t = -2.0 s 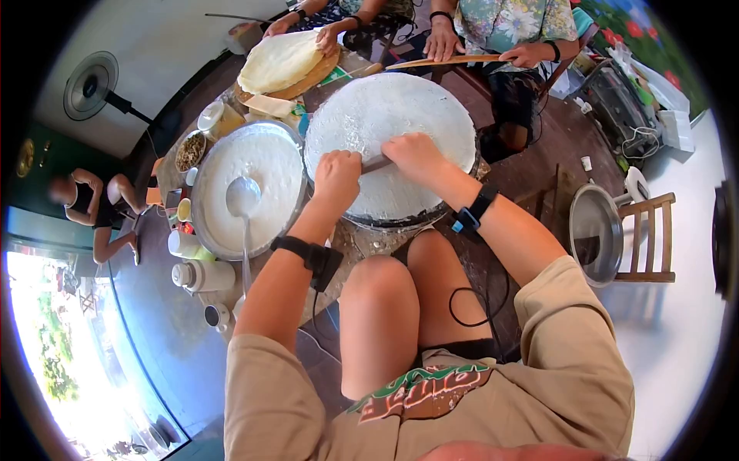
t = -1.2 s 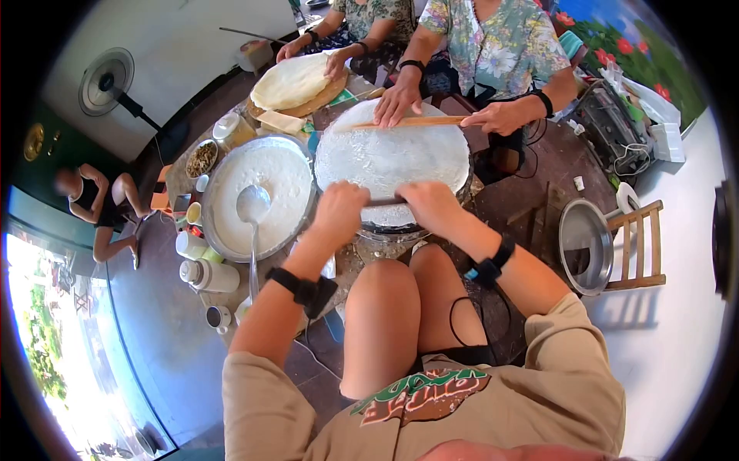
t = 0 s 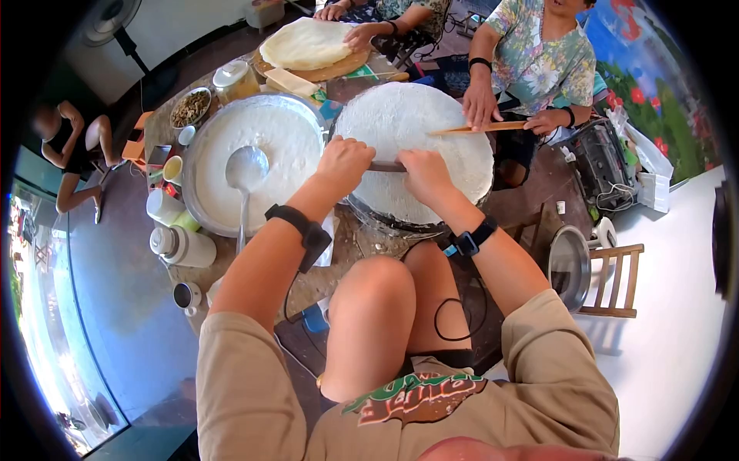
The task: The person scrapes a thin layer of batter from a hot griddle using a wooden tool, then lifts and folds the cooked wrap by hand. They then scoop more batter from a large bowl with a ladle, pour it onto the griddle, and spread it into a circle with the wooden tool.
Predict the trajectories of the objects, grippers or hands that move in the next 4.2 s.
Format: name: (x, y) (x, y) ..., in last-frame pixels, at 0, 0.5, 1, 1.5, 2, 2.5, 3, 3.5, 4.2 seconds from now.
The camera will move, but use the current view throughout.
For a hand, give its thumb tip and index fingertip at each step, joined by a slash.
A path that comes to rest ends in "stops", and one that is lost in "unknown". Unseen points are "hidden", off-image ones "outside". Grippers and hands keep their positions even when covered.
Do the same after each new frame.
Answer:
dark wooden scraper: (387, 167) (398, 206) (403, 225) (368, 119) (373, 156) (397, 213) (400, 172) (382, 116) (375, 157)
left hand: (354, 164)/(363, 163) (368, 201)/(374, 199) (365, 225)/(373, 222) (342, 127)/(345, 127) (345, 164)/(352, 161) (371, 216)/(374, 215) (380, 168)/(382, 138) (343, 218)/(333, 196) (415, 327)/(421, 318)
right hand: (409, 168)/(403, 166) (420, 209)/(413, 205) (428, 228)/(422, 223) (389, 113)/(384, 114) (394, 151)/(391, 151) (421, 213)/(417, 211) (408, 184)/(418, 166) (388, 117)/(407, 110) (394, 171)/(370, 152)

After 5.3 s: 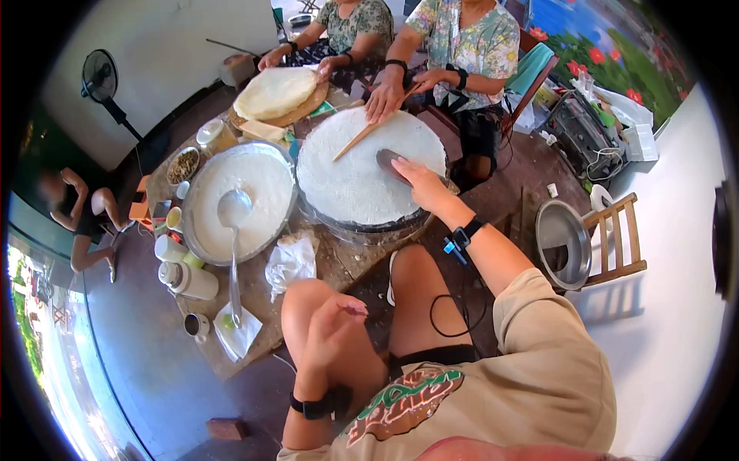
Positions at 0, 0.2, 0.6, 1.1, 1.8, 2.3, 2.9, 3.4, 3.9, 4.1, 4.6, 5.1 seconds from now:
dark wooden scraper: (394, 166) (398, 177) (411, 206) (364, 189) (357, 161) (393, 131) (374, 159) (382, 198) (391, 218) (384, 188) (385, 182) (382, 224)
left hand: (358, 319)/(359, 306) (357, 318)/(358, 304) (358, 322)/(360, 309) (357, 322)/(359, 312) (358, 314)/(358, 303) (358, 312)/(361, 300) (363, 311)/(369, 297) (359, 317)/(358, 304) (346, 323)/(343, 313) (337, 318)/(334, 311) (339, 317)/(334, 307) (334, 326)/(331, 317)
right hand: (416, 182)/(397, 161) (423, 192)/(398, 173) (442, 225)/(413, 207) (374, 192)/(372, 170) (357, 169)/(368, 142) (388, 134)/(400, 118) (397, 169)/(380, 153) (407, 205)/(385, 189) (421, 223)/(400, 210) (413, 173)/(398, 163) (408, 186)/(399, 172) (407, 228)/(404, 223)

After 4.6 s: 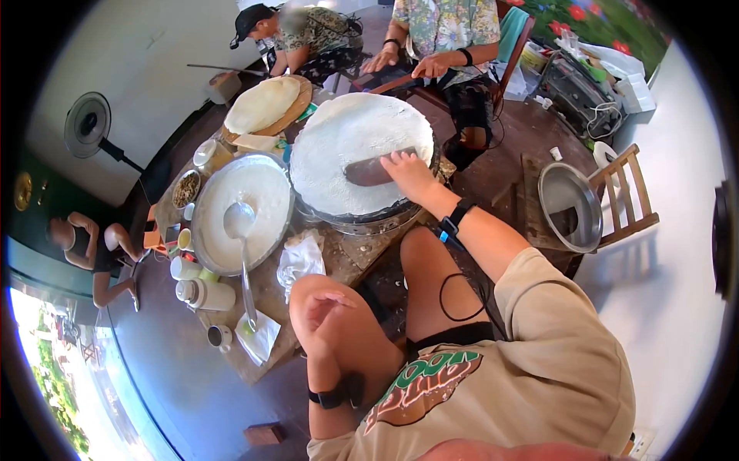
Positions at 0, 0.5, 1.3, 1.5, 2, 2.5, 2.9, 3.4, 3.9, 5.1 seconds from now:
dark wooden scraper: (374, 171) (375, 212) (470, 241) (420, 261) (386, 275) (382, 278) stops
left hand: (340, 308)/(334, 299) (335, 316)/(331, 308) (298, 323)/(295, 312) (291, 328)/(286, 317) (291, 320)/(286, 313) (286, 318)/(282, 313) (285, 319)/(282, 315) (284, 318)/(283, 315) (281, 321)/(282, 318) (285, 319)/(283, 312)
right hand: (397, 171)/(386, 158) (401, 212)/(397, 207) (482, 245)/(465, 248) (429, 260)/(413, 263) (393, 276)/(388, 272) (388, 278)/(387, 270) (388, 278)/(383, 273) stops

